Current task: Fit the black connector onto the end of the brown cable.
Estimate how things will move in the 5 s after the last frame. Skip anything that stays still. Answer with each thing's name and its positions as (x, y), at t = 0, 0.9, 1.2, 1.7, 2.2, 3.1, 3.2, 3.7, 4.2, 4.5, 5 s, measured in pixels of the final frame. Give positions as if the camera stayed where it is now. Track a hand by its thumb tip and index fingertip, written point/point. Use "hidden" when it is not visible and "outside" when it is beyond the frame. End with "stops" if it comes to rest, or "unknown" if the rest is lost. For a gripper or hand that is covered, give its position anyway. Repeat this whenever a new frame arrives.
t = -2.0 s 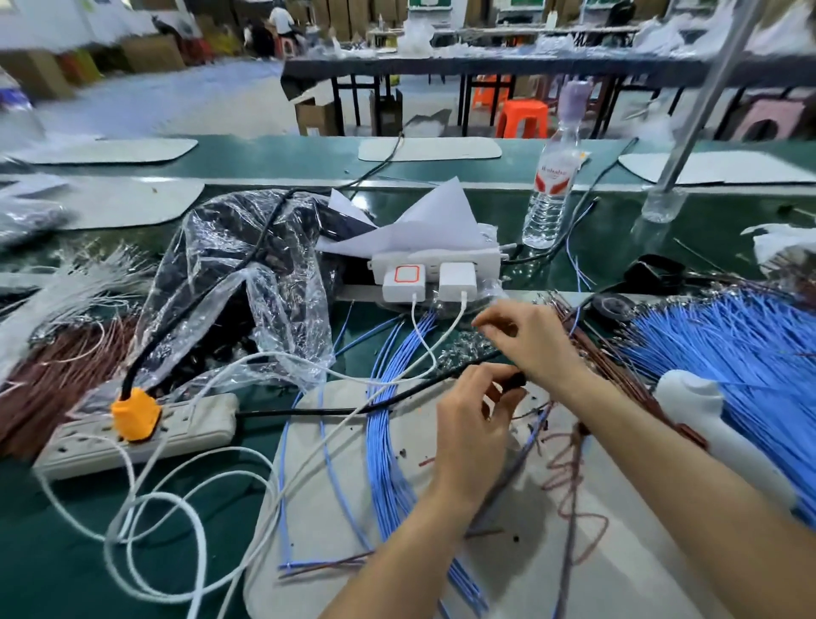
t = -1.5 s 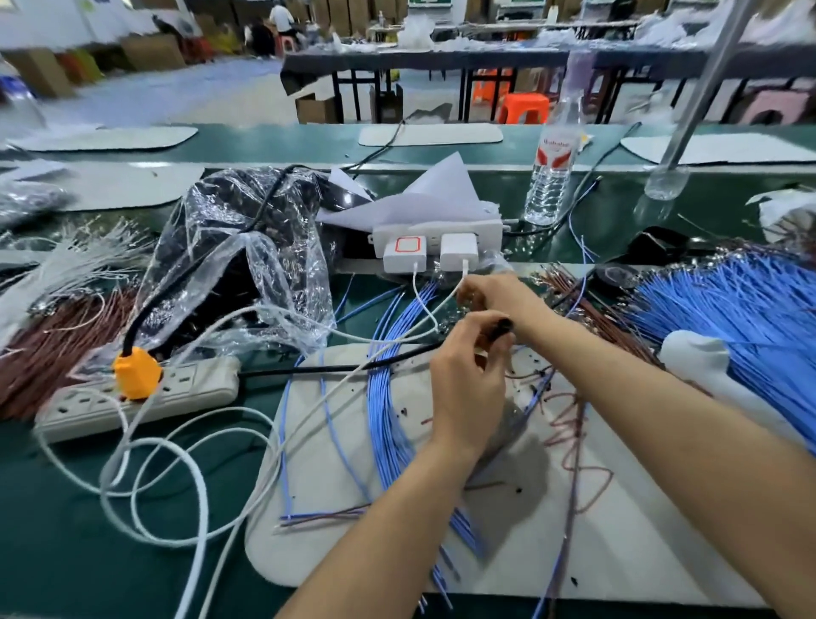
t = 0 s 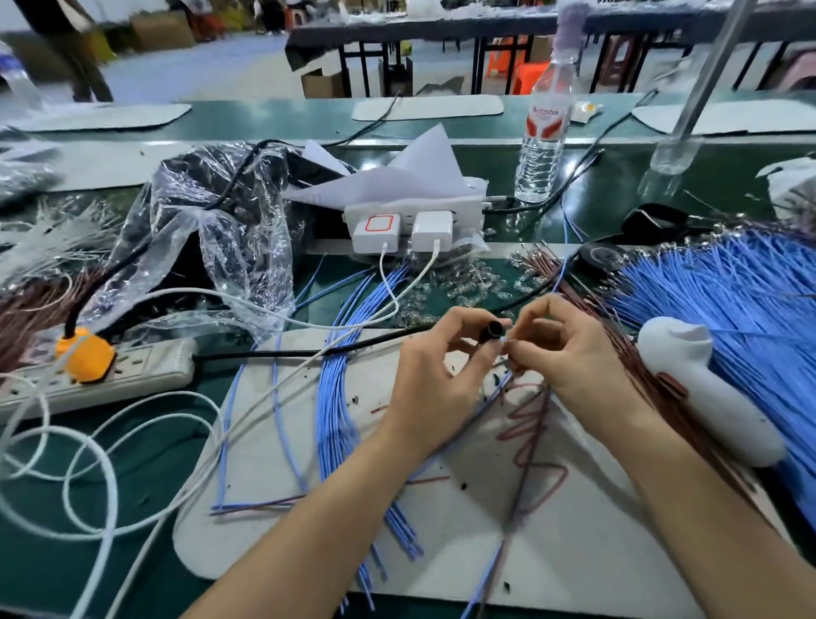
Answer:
black connector with blue and brown wires: (492, 329) (495, 334) (496, 327) (508, 339) (499, 337) (496, 333) (497, 335) (505, 345) (509, 346) (510, 350) (504, 343)
small clear bulb: (506, 341) (509, 326) (510, 325) hidden hidden hidden hidden hidden hidden hidden hidden
left hand: (497, 341)/(501, 323) (495, 346)/(500, 325) (496, 337)/(501, 313) (511, 344)/(517, 318) (508, 339)/(512, 320) (497, 343)/(502, 325) (499, 346)/(504, 327) (503, 349)/(506, 328) (505, 351)/(512, 327) (506, 352)/(508, 328) (496, 347)/(501, 326)
right hand: (509, 351)/(518, 334) (515, 329)/(526, 321) (525, 343)/(522, 335) (494, 350)/(501, 341) (492, 356)/(506, 348) (485, 360)/(492, 350) (488, 361)/(490, 352) (490, 355)/(495, 353) (493, 353)/(489, 344) (499, 355)/(500, 353) (485, 355)/(488, 349)

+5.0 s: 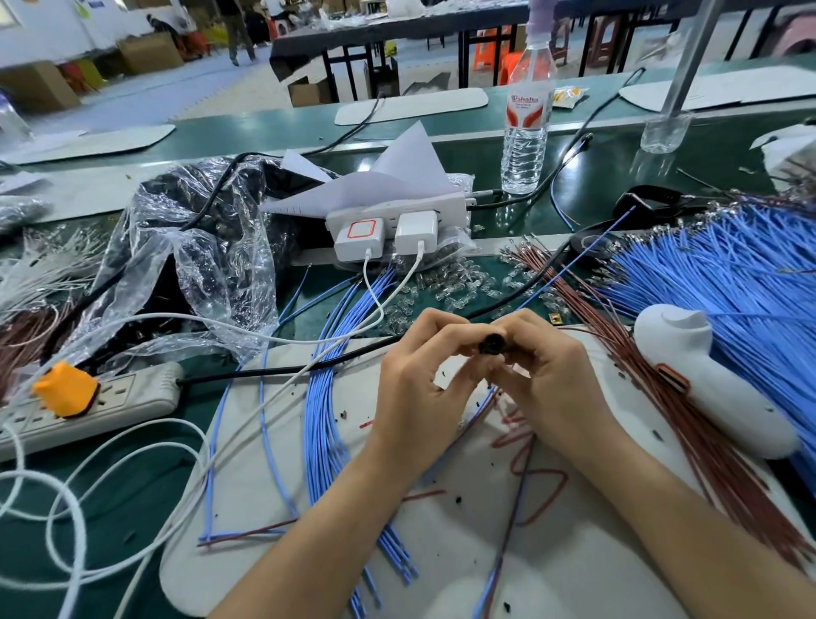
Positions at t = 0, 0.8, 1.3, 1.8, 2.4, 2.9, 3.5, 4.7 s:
small clear bulb: hidden hidden hidden hidden hidden (491, 323) hidden (503, 342)
left hand: (483, 349)/(486, 327) (489, 349)/(491, 322) (489, 347)/(481, 328) (499, 354)/(493, 314) (493, 356)/(489, 336) (489, 352)/(487, 337) (494, 360)/(495, 341) (496, 350)/(491, 327)
right hand: (474, 357)/(476, 350) (479, 355)/(474, 348) (475, 352)/(474, 342) (488, 361)/(480, 355) (484, 357)/(467, 358) (511, 309)/(514, 297) (493, 338)/(487, 333) (507, 330)/(493, 329)

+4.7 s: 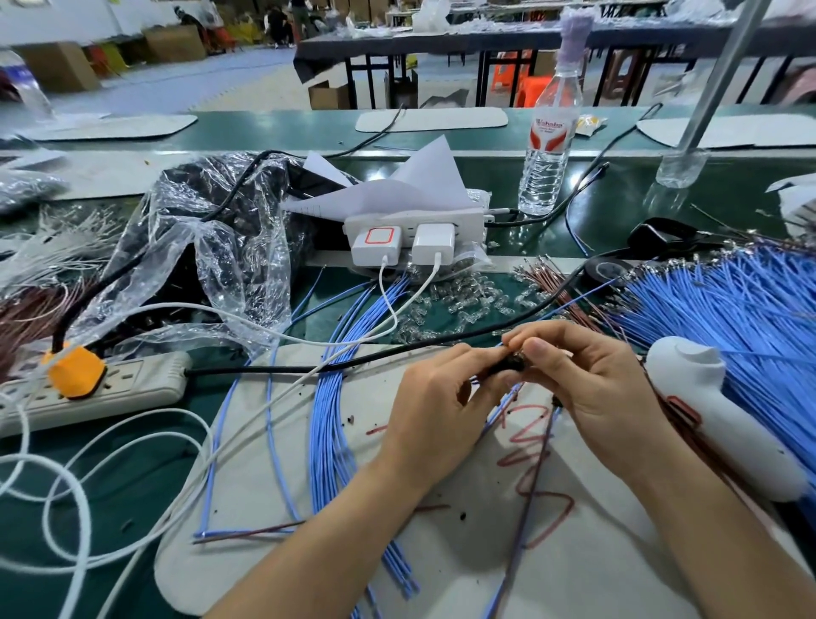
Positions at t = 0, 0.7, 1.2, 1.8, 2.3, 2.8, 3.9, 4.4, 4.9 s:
black connector with blue and brown wires: (510, 364) (512, 364) (511, 358) (504, 355) (497, 350) (499, 354) (505, 362) (511, 364) (505, 357)
small clear bulb: (523, 360) (525, 363) (525, 354) (516, 353) (521, 342) (513, 349) hidden (522, 362) hidden
left hand: (513, 366)/(509, 344) (517, 372)/(523, 354) (511, 360)/(519, 345) (504, 363)/(512, 338) (501, 363)/(506, 340) (499, 363)/(506, 340) (506, 369)/(501, 356) (509, 372)/(508, 352) (504, 361)/(511, 345)
right hand: (528, 348)/(513, 346) (518, 347)/(474, 362) (542, 348)/(505, 370) (517, 347)/(496, 332) (524, 343)/(531, 336) (516, 351)/(517, 343) (527, 369)/(517, 360) (544, 363)/(487, 361) (523, 357)/(495, 347)

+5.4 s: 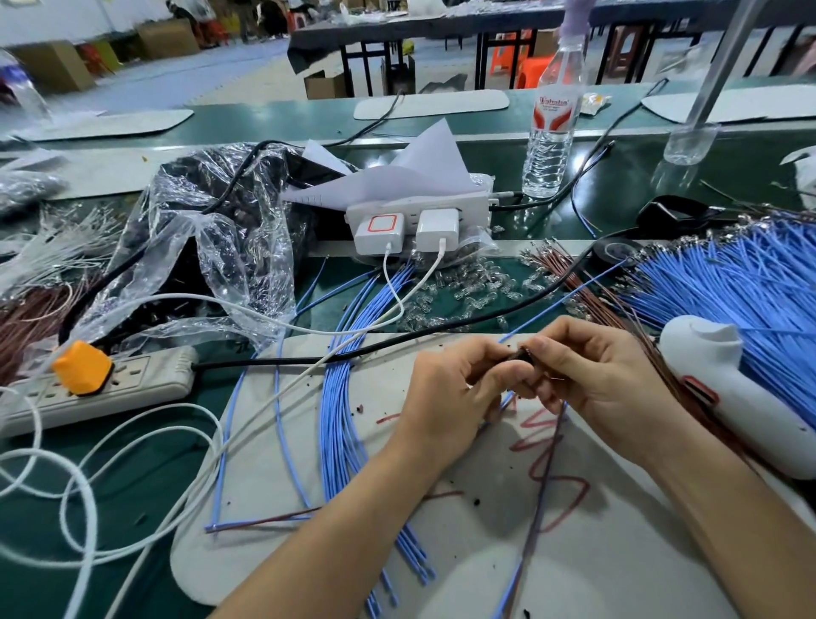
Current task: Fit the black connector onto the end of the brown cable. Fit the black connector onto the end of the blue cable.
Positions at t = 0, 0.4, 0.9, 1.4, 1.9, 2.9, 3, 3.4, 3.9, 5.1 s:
black connector with blue and brown wires: (522, 357) (514, 353) (527, 340) (605, 298) outside (670, 353) (659, 365) (565, 354) (578, 352) (588, 355)
black connector with two attached wires: hidden hidden hidden hidden (562, 339) (562, 339) (562, 339) (535, 362) (560, 359) hidden
black connector with two attached wires: (575, 402) (575, 402) (575, 402) (575, 402) (575, 402) (600, 350) (593, 355) (556, 368) (578, 362) hidden
left hand: (519, 359)/(521, 362) (522, 364)/(517, 368) (524, 350)/(532, 342) (520, 336)/(516, 261) (510, 338)/(520, 305) (519, 355)/(506, 369) (507, 397)/(466, 423) (559, 591)/(538, 492) (578, 539)/(599, 485) (283, 330)/(270, 341)
right hand: (530, 345)/(529, 358) (523, 344)/(529, 362) (549, 324)/(507, 360) (623, 291)/(563, 283) (792, 235)/(752, 228) (574, 317)/(579, 328) (570, 326)/(577, 333) (511, 345)/(528, 327) (542, 330)/(545, 331) (551, 339)/(548, 330)

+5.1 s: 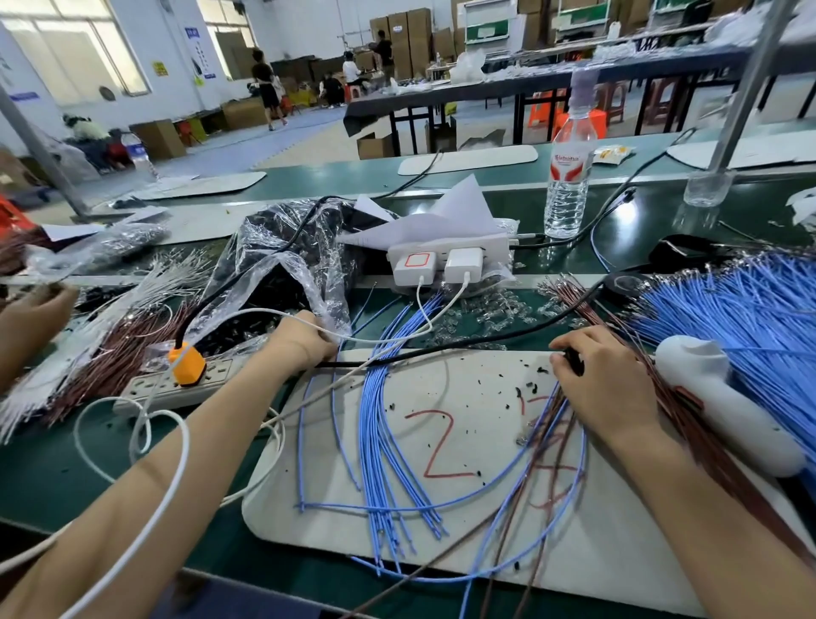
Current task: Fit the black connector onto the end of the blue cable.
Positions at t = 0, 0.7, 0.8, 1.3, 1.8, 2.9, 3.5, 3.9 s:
single blue cable: (337, 431) (348, 412) (353, 408) (572, 398) (545, 346) (575, 347) (588, 325) (552, 304)
small black connector: hidden hidden hidden hidden hidden (263, 336) (500, 328) (496, 337)
left hand: (332, 345)/(321, 353) (351, 377)/(363, 390) (376, 376)/(394, 376) (532, 383)/(556, 379) (271, 318)/(273, 325) (270, 339)/(269, 324) (496, 340)/(511, 296) (505, 347)/(506, 323)
right hand: (556, 355)/(555, 348) (553, 352)/(551, 347) (554, 351)/(553, 345) (494, 386)/(482, 394) (560, 318)/(539, 346) (561, 325)/(530, 358) (551, 332)/(557, 320) (571, 313)/(542, 306)

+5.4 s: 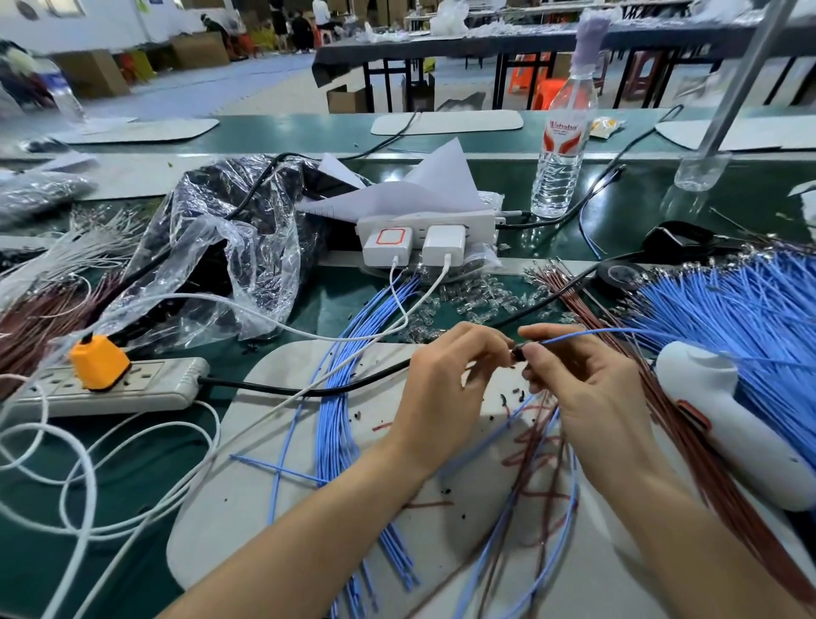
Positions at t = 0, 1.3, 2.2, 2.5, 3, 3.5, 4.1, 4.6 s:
single blue cable: (587, 332) (426, 317) (419, 318) (415, 307) (397, 300) (387, 304) (351, 295) (386, 296)
small black connector: (516, 354) (523, 350) (520, 358) (511, 347) (507, 346) (506, 337) (445, 300) (505, 351)
single brown cable: hidden hidden hidden hidden (631, 375) (588, 346) (533, 309) (683, 238)
left hand: (489, 356)/(502, 360) (513, 349)/(516, 340) (503, 357)/(509, 355) (515, 363)/(520, 329) (507, 356)/(516, 339) (506, 346)/(512, 329) (445, 308)/(454, 294) (500, 352)/(518, 337)
right hand: (524, 342)/(521, 329) (511, 352)/(525, 339) (506, 360)/(524, 348) (510, 348)/(517, 352) (627, 371)/(635, 378) (568, 322)/(574, 319) (574, 322)/(575, 335) (667, 286)/(646, 297)

